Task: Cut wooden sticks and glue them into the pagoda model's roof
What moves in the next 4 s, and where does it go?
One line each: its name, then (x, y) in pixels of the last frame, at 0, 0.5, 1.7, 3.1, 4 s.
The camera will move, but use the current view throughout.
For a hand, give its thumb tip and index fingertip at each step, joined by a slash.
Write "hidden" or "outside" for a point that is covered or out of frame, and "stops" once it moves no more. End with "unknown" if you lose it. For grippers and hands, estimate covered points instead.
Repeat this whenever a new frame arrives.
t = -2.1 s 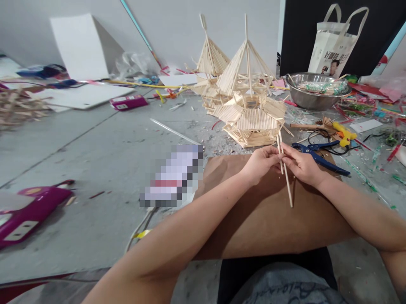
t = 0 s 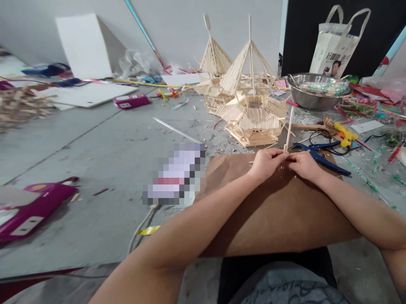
blue cutting pliers: (321, 155) (321, 155) (321, 155) hidden (315, 127)
left hand: (287, 155)/(289, 159) (287, 155)/(291, 155) (287, 155)/(291, 155) (281, 150)/(283, 157) (291, 159)/(291, 167)

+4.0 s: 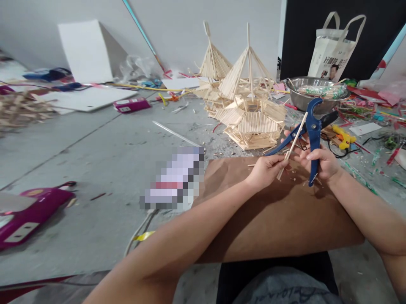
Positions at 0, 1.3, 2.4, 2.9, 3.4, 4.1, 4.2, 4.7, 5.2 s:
blue cutting pliers: (312, 131) (287, 148) stops
pair of wooden sticks: (292, 146) (288, 135) (288, 136) (289, 137) (289, 136) (291, 138) stops
left hand: (290, 162)/(290, 170) (270, 150)/(272, 148) (270, 151)/(271, 148) (270, 152)/(272, 149) (271, 151)/(273, 152) (280, 150)/(270, 161) (280, 150)/(270, 161) (273, 150)/(263, 159) (275, 151)/(263, 163)
right hand: (306, 154)/(292, 152) (296, 164)/(291, 143) (295, 164)/(289, 149) (295, 164)/(291, 148) (297, 163)/(293, 149) (296, 164)/(289, 148) stops

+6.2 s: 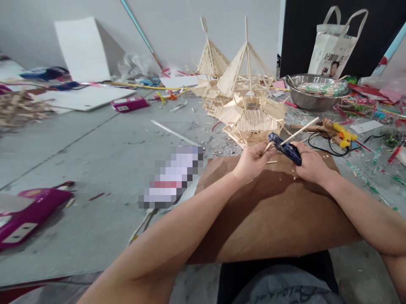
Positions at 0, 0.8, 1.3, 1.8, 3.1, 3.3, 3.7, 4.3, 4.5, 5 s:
pair of wooden sticks: (292, 137) (292, 136) (296, 139) (295, 138) (283, 145) (281, 152) (281, 155) (282, 156) stops
left hand: (275, 150)/(266, 161) (273, 150)/(270, 157) (279, 151)/(273, 161) (279, 150)/(273, 160) (271, 152)/(267, 158) (276, 154)/(271, 159) (279, 158)/(273, 162) (280, 159)/(275, 161) (280, 159)/(275, 162) (280, 161)/(275, 166)
right hand: (294, 164)/(287, 145) (292, 163)/(288, 146) (292, 165)/(288, 146) (293, 164)/(289, 150) (296, 151)/(298, 153) (290, 154)/(286, 150) (288, 156)/(287, 156) (289, 156)/(289, 159) stops

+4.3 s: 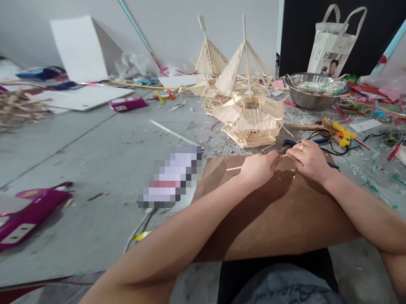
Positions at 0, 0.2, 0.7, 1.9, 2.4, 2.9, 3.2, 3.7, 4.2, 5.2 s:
pair of wooden sticks: (282, 155) (282, 155) (283, 157) hidden hidden hidden (288, 133) (278, 102) (257, 86) (244, 76)
wooden stick piece: (236, 169) (235, 170) (237, 165) (294, 184) (285, 182) stops
left hand: (280, 158)/(274, 161) (279, 159)/(274, 161) (279, 160)/(274, 165) (293, 185)/(293, 181) (282, 156)/(277, 128) unknown
right hand: (288, 155)/(288, 158) (287, 155)/(289, 158) (287, 157)/(288, 160) (282, 158)/(281, 162) (279, 164)/(277, 159) (284, 157)/(285, 156) (287, 157)/(287, 160) (286, 85)/(290, 88) (249, 64)/(255, 75) (241, 67)/(249, 73)

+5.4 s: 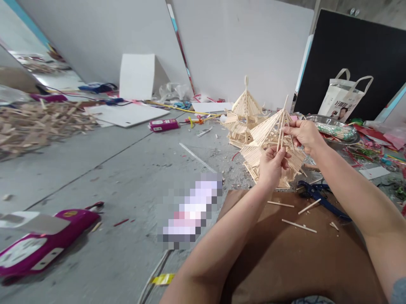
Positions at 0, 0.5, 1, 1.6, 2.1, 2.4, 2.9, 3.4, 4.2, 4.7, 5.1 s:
yellow hot glue gun: hidden hidden hidden hidden hidden hidden hidden hidden (350, 178) (353, 165) (356, 147)
pair of wooden sticks: (280, 133) (281, 135) (280, 135) (281, 136) (281, 134) (280, 134) (281, 133) (282, 134) (281, 135) (286, 139) (289, 137)
left hand: (287, 147)/(283, 151) (285, 148)/(282, 152) (286, 151)/(282, 152) (283, 154)/(283, 155) (283, 152)/(282, 153) (284, 148)/(281, 154) (285, 147)/(282, 155) (286, 146)/(282, 155) (288, 149)/(284, 155) (292, 153)/(288, 161) (290, 153)/(292, 161)
right hand: (279, 129)/(284, 130) (278, 130)/(283, 129) (278, 130)/(283, 130) (278, 129)/(283, 129) (277, 129)/(284, 129) (278, 129)/(284, 129) (280, 129)/(283, 129) (304, 132)/(304, 135) (351, 180)/(358, 189) unknown

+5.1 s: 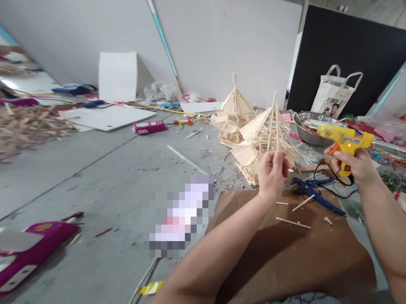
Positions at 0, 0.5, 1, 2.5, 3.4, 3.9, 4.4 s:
yellow hot glue gun: (346, 142) (307, 149) (305, 149) (309, 146) (305, 135) (305, 137) (305, 140)
pair of wooden sticks: (277, 135) (227, 104) (233, 105) (237, 106) stops
left hand: (279, 151)/(282, 159) (236, 131)/(249, 140) (240, 132)/(252, 141) (243, 132)/(253, 142) stops
right hand: (334, 153)/(332, 152) (296, 160)/(301, 165) (294, 160)/(306, 171) (299, 157)/(304, 164) (293, 144)/(301, 152) (294, 146)/(302, 156) (295, 149)/(303, 161)

